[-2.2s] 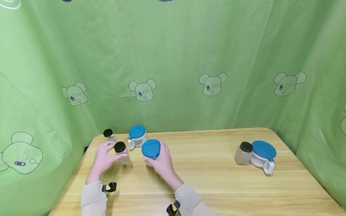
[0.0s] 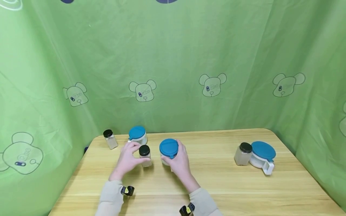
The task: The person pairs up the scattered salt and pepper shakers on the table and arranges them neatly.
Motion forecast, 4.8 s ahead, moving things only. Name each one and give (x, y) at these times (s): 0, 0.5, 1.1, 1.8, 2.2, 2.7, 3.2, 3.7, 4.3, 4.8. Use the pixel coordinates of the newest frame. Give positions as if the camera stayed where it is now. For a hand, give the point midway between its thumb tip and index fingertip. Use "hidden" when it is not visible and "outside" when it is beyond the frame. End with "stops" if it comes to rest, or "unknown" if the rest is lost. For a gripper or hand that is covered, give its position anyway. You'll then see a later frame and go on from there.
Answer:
glass shaker with black cap: (145, 156) (150, 156) (157, 155) (163, 152) (167, 152) (173, 151) (179, 150) (183, 149) (188, 151) (189, 152)
white seasoning pot with blue lid: (169, 152) (172, 152) (178, 152) (184, 150) (188, 150) (193, 150) (199, 150) (203, 151) (206, 152) (208, 153)
left hand: (155, 153) (160, 153) (166, 152) (172, 149) (176, 147) (183, 146) (188, 146) (192, 145) (197, 146) (198, 147)
right hand: (178, 147) (181, 147) (187, 147) (193, 146) (197, 145) (202, 145) (208, 145) (212, 146) (215, 147) (218, 148)

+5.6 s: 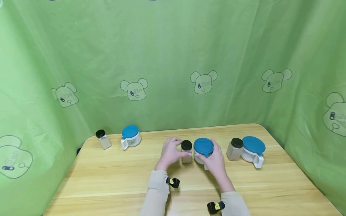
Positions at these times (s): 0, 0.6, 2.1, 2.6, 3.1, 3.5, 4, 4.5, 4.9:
left hand: (196, 147) (198, 148) (198, 149) (198, 149) (198, 149) (198, 148) (196, 144) (190, 139) (181, 137)

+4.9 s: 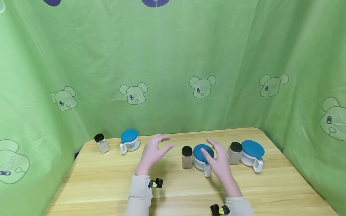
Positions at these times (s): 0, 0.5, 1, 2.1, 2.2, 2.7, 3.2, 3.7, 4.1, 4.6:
left hand: (180, 141) (167, 144) (155, 144) (132, 142) (130, 142) (121, 141) (114, 141) (111, 139) (109, 137) (109, 137)
right hand: (212, 143) (206, 145) (194, 148) (169, 150) (167, 150) (155, 150) (148, 148) (142, 144) (141, 143) (137, 144)

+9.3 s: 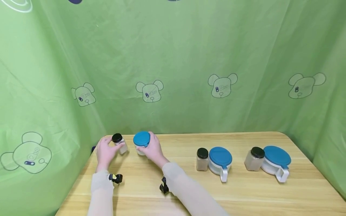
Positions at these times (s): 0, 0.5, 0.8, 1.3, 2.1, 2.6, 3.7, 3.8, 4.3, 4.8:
glass shaker with black cap: (120, 143) (121, 145) (123, 146) (126, 148) (132, 149) (136, 149) (145, 152) (145, 152) (149, 155) (151, 157)
white seasoning pot with blue lid: (142, 143) (144, 143) (145, 144) (147, 145) (154, 147) (157, 149) (165, 154) (165, 155) (168, 158) (169, 159)
left hand: (128, 139) (129, 141) (130, 143) (134, 144) (141, 146) (145, 146) (153, 148) (154, 149) (158, 152) (160, 154)
right hand: (152, 138) (153, 139) (155, 139) (157, 140) (163, 143) (166, 145) (174, 150) (174, 151) (177, 154) (178, 155)

